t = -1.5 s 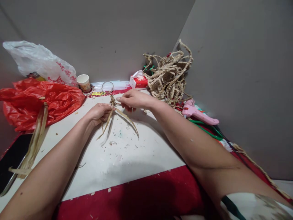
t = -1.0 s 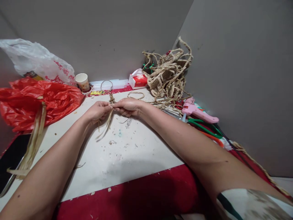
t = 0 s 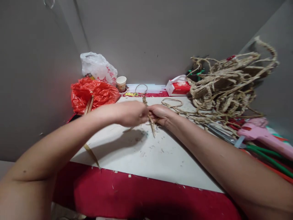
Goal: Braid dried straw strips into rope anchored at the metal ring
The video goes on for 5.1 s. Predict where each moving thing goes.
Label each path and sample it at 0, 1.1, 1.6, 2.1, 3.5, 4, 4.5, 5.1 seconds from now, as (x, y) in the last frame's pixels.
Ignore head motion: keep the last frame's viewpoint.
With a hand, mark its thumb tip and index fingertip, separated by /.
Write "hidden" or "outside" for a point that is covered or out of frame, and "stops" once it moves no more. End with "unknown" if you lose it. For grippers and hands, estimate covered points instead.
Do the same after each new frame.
short straw strip: (91, 154) (87, 148) (146, 122) (144, 124) (153, 129) (165, 127) (167, 126) (162, 130)
left hand: (145, 120)/(141, 124) (90, 127)/(86, 123) (140, 107)/(139, 108) (142, 112)/(141, 113) (111, 109)/(108, 104) (148, 109)/(148, 109) (149, 108)/(145, 111) (147, 109)/(145, 111)
right hand: (143, 111)/(145, 112) (143, 111)/(144, 112) (143, 105)/(145, 108) (141, 108)/(149, 111) (145, 110)/(152, 110) (148, 109)/(154, 109) (147, 110)/(155, 110) (147, 111)/(151, 114)

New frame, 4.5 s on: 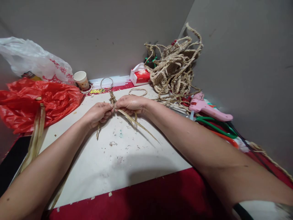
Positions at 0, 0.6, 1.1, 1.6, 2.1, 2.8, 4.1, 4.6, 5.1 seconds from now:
short straw strip: (136, 123) (133, 129) (133, 130) hidden hidden hidden hidden hidden hidden
left hand: (116, 107)/(112, 112) (114, 109)/(112, 111) (114, 109)/(111, 112) (114, 110)/(109, 112) (116, 109)/(111, 112) (113, 113)/(112, 116) (114, 112)/(114, 116) stops
right hand: (115, 110)/(122, 108) (115, 111)/(120, 113) (116, 111)/(118, 116) (114, 116)/(124, 120) (112, 107)/(118, 112) (112, 109)/(118, 109) (116, 113)/(117, 117) (115, 113)/(117, 119) (111, 123)/(121, 128)

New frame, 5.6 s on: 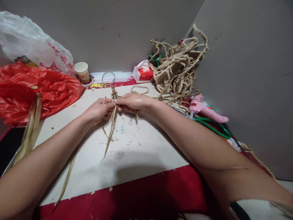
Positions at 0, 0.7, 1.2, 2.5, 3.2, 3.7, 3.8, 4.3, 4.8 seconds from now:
left hand: (120, 105)/(118, 109) (113, 106)/(112, 112) (122, 125)/(121, 128) (118, 101)/(115, 106) (121, 103)/(114, 105) (120, 108)/(117, 110) (118, 109)/(116, 111) (120, 108)/(115, 112) (116, 108)/(117, 112)
right hand: (112, 102)/(120, 109) (113, 102)/(117, 108) (115, 109)/(120, 111) (115, 107)/(118, 109) (118, 106)/(119, 109) (118, 111)/(119, 113) (118, 111)/(118, 114) (118, 111)/(120, 114) (123, 109)/(125, 114)

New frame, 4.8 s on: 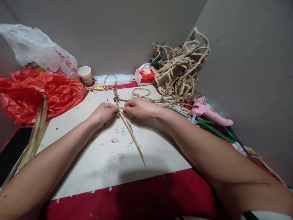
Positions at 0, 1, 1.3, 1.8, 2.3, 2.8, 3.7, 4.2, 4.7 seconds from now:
left hand: (118, 110)/(119, 114) (122, 109)/(120, 112) (123, 110)/(120, 113) (119, 111)/(119, 118) (127, 125)/(123, 129) (119, 112)/(120, 116) (120, 112)/(114, 117) (121, 112)/(120, 115) (122, 113)/(122, 118)
right hand: (124, 111)/(126, 116) (122, 99)/(125, 106) (117, 107)/(123, 113) (119, 108)/(124, 113) (119, 111)/(121, 113) (119, 112)/(122, 114) (121, 118)/(122, 124) (120, 102)/(126, 110) (117, 111)/(126, 118)

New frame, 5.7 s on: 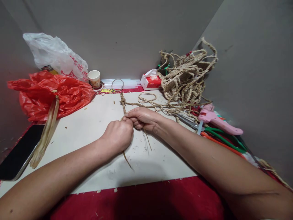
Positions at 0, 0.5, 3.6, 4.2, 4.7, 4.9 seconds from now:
straw braid tied to a metal ring: (125, 109) (125, 109) (118, 112) (121, 108) stops
long wide dried husk: (48, 130) (48, 130) (147, 169) (141, 152) (142, 162) (141, 161)
left hand: (131, 129)/(129, 131) (125, 111)/(126, 112) (129, 117)/(129, 119) (124, 112)/(123, 114) stops
right hand: (125, 117)/(129, 118) (126, 115)/(129, 118) (121, 123)/(125, 111) (133, 121)/(133, 123) (128, 124)/(132, 130) (128, 125)/(130, 130)

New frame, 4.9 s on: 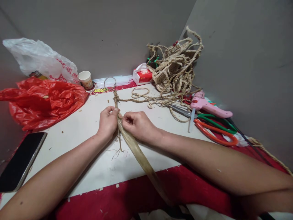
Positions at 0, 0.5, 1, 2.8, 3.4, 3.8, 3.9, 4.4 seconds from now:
long wide dried husk: (140, 156) (134, 158) (146, 149) (65, 144) stops
thin straw strip: hidden hidden hidden hidden (159, 144) (156, 146) (155, 147) (152, 147)
left hand: (120, 110)/(119, 111) (119, 109)/(119, 112) (121, 109)/(121, 112) (116, 102)/(118, 104) (123, 108)/(124, 108) stops
right hand: (124, 122)/(126, 127) (124, 124)/(126, 130) (127, 120)/(128, 124) (101, 107)/(101, 114) (129, 113)/(130, 116) (130, 109)/(139, 114) (131, 108)/(140, 114) (125, 116)/(134, 120)

